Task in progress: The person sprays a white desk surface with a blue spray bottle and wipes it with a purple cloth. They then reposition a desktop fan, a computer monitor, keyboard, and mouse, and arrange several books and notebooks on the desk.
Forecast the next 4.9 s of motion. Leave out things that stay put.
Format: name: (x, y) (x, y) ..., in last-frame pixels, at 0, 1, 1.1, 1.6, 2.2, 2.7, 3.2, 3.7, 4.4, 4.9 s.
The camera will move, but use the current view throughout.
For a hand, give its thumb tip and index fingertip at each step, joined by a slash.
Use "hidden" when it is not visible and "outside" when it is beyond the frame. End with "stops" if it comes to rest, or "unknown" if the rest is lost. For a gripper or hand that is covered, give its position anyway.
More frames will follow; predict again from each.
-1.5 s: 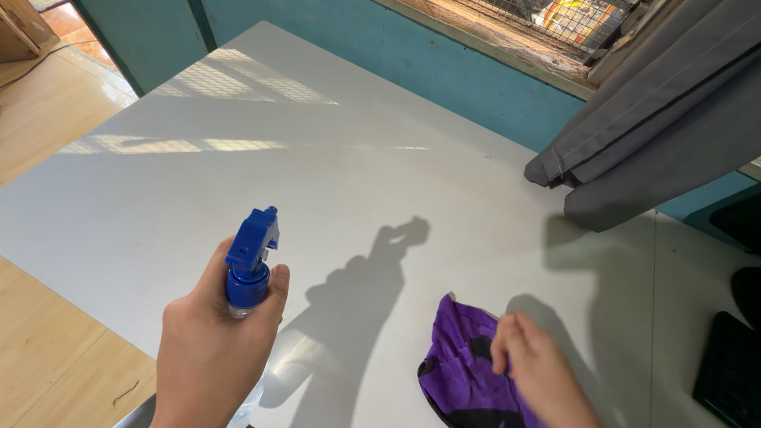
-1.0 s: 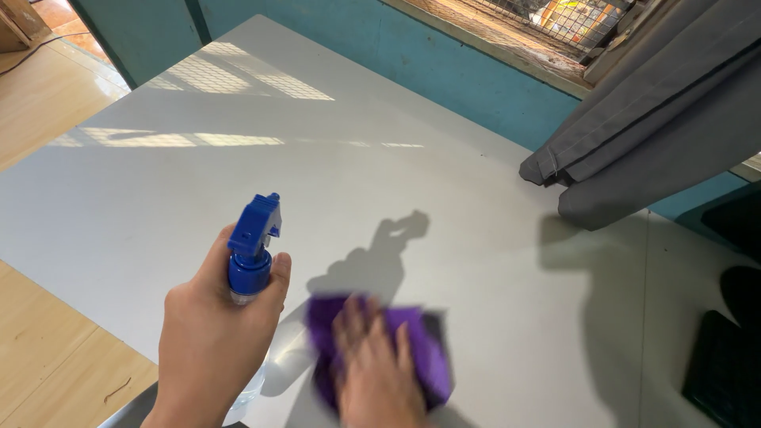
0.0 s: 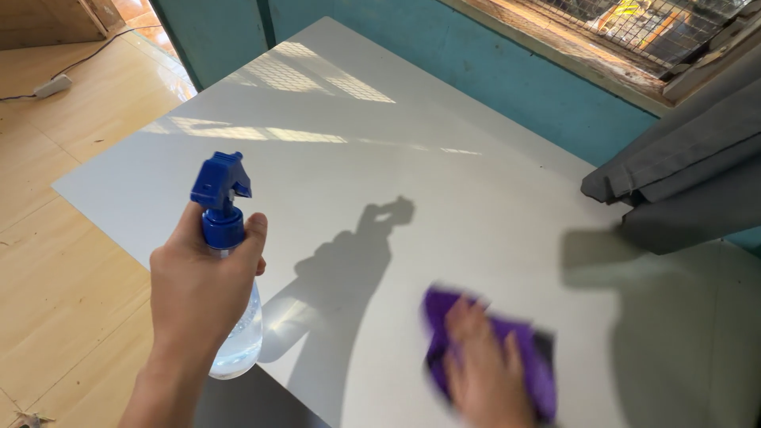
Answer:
clear spray bottle with blue trigger: (230, 264) (105, 256) (100, 252) (81, 234) (54, 216) (40, 250) (26, 252) (8, 248) (1, 217) (56, 174)
purple cloth: (490, 354) (396, 255) (340, 294) (412, 252) (400, 290) (251, 259) (326, 150) (283, 238) (184, 219) (332, 115)
left hand: (262, 222)/(245, 215) (138, 211)/(117, 202) (135, 208)/(116, 202) (115, 194)/(104, 195) (87, 174)/(81, 174) (68, 204)/(65, 217) (52, 204)/(43, 216) (36, 202)/(26, 213) (30, 168)/(19, 183) (84, 131)/(74, 147)
right hand: (451, 340)/(457, 300) (352, 260)/(363, 220) (296, 314)/(300, 263) (372, 251)/(385, 214) (358, 295)/(365, 252) (210, 281)/(205, 239) (288, 156)/(295, 127) (245, 260)/(230, 220) (138, 238)/(125, 204) (296, 109)/(310, 86)

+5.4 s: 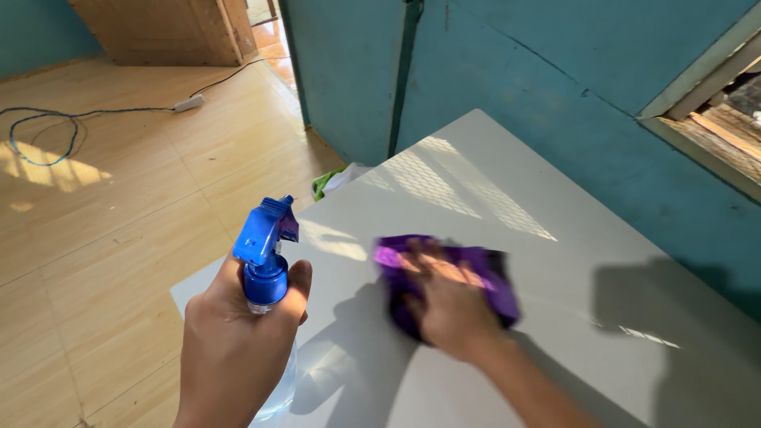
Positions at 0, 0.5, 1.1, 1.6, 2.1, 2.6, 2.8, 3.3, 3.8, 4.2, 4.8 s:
clear spray bottle with blue trigger: (269, 314) (313, 279) (313, 268) (312, 253) (320, 240) (320, 244) (321, 244) (317, 243) (309, 253) stops
purple cloth: (445, 285) (491, 225) (588, 216) (526, 245) (432, 162) (513, 146) (459, 151) (459, 160) (511, 194) (359, 212) (466, 230)
left hand: (305, 270)/(284, 272) (347, 232)/(327, 226) (347, 223)/(328, 222) (349, 205)/(327, 193) (352, 205)/(335, 192) (354, 209)/(334, 199) (354, 210)/(332, 201) (349, 204)/(329, 195) (340, 202)/(319, 186) (340, 205)/(325, 191) (338, 206)/(319, 182)
right hand: (412, 302)/(407, 258) (454, 224)/(463, 190) (552, 198)/(569, 177) (492, 248)/(490, 211) (400, 159)/(405, 135) (478, 131)/(493, 115) (429, 147)/(431, 128) (427, 153)/(436, 134) (477, 185)/(488, 160) (326, 245)/(316, 209) (432, 234)/(440, 198)

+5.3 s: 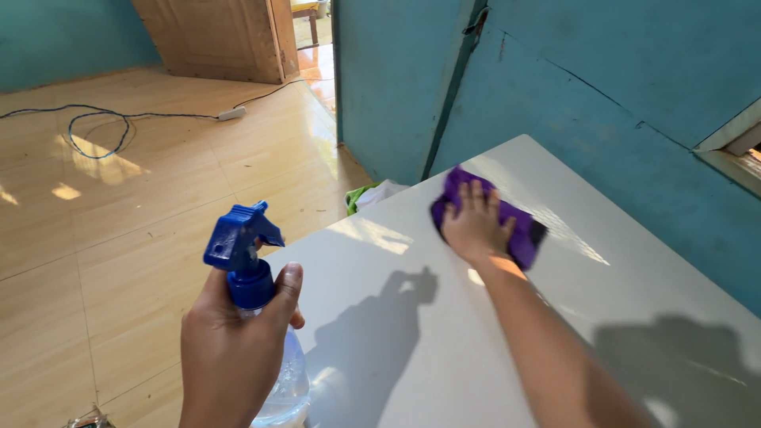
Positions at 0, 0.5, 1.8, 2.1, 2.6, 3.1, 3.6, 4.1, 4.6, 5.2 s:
clear spray bottle with blue trigger: (262, 319) (217, 349) (206, 417) outside outside outside outside outside outside outside
purple cloth: (487, 219) (388, 263) (380, 411) (527, 426) outside outside outside outside outside (677, 379)
left hand: (299, 269)/(276, 252) (259, 293)/(236, 273) (262, 353)/(244, 321) (265, 392)/(251, 350) outside/(328, 420) outside outside outside outside outside/(552, 426)
right hand: (449, 206)/(467, 181) (362, 277)/(348, 238) outside/(338, 371) (470, 412)/(480, 357) outside outside outside outside outside (634, 369)/(640, 329)

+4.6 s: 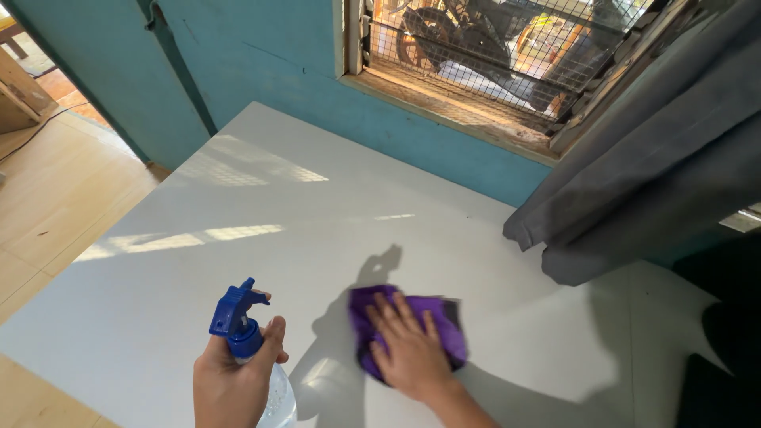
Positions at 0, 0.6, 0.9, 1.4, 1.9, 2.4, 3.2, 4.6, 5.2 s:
clear spray bottle with blue trigger: (256, 365) (257, 332) (262, 329) (297, 320) (308, 361) outside outside (223, 398) (223, 398)
purple cloth: (407, 333) (393, 226) (432, 230) (619, 290) (540, 359) outside outside outside outside
left hand: (280, 324)/(267, 307) (293, 308)/(275, 296) (303, 305)/(284, 293) (329, 306)/(315, 293) (341, 338)/(326, 320) (287, 401)/(275, 371) (242, 390)/(218, 346) outside/(203, 408) outside
right hand: (378, 344)/(377, 305) (365, 234)/(368, 205) (403, 233)/(406, 208) (587, 269)/(611, 250) (499, 346)/(522, 317) outside/(562, 420) outside outside outside

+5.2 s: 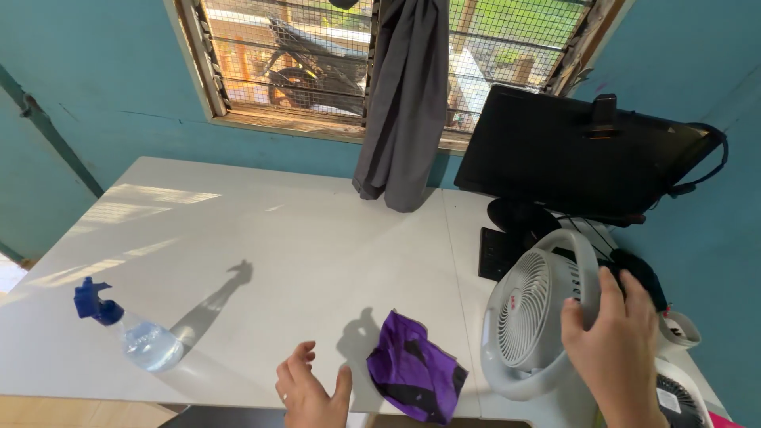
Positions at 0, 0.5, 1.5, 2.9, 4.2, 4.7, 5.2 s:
grey desk fan with handle: (541, 315) (531, 292) (239, 191) (205, 155) (216, 154) (199, 139) (199, 139)
left hand: (347, 370)/(308, 342) (327, 362)/(281, 338) (60, 172)/(42, 114) (114, 101)/(99, 80) (96, 84)/(97, 81) (133, 110)/(138, 112) (226, 159)/(233, 160)
right hand: (573, 301)/(607, 270) (552, 254)/(575, 242) (133, 117)/(147, 97) (156, 93)/(152, 77) (204, 107)/(226, 97) (231, 134)/(252, 126) (317, 224)/(330, 218)

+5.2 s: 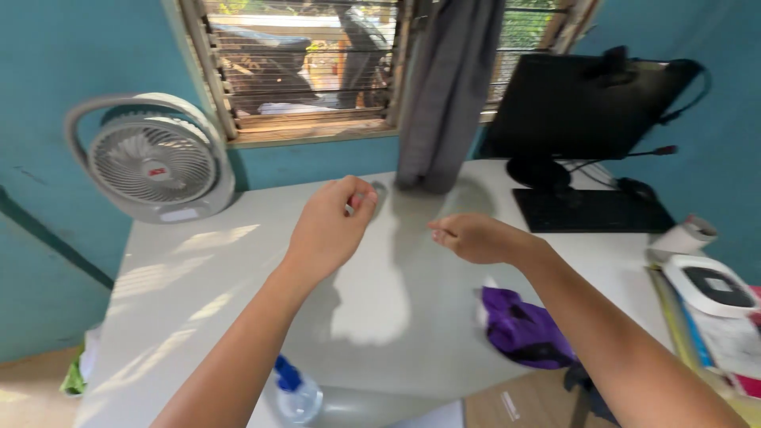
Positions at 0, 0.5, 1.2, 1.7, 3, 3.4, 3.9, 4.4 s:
black keyboard: (592, 212) (592, 212) (592, 212) (592, 212) (586, 221) (559, 218) (562, 208) (573, 191)
black computer mouse: (636, 190) (636, 190) (636, 190) (636, 190) (629, 199) (593, 203) (587, 197) (585, 196)
small black desk microphone with red band: (571, 194) (571, 194) (571, 194) (571, 194) (564, 203) (535, 200) (533, 195) (545, 181)
left hand: (374, 195)/(368, 195) (518, 321)/(511, 312) (524, 284)/(514, 285) (526, 240)/(517, 242) (526, 192)/(513, 203) (493, 197)/(480, 208) (484, 199)/(472, 209) (516, 115)/(499, 109)
right hand: (436, 237)/(430, 228) (546, 326)/(531, 314) (610, 268)/(594, 264) (638, 233)/(622, 229) (651, 212)/(654, 211) (629, 203)/(623, 208) (616, 203)/(613, 209) (633, 141)/(637, 137)

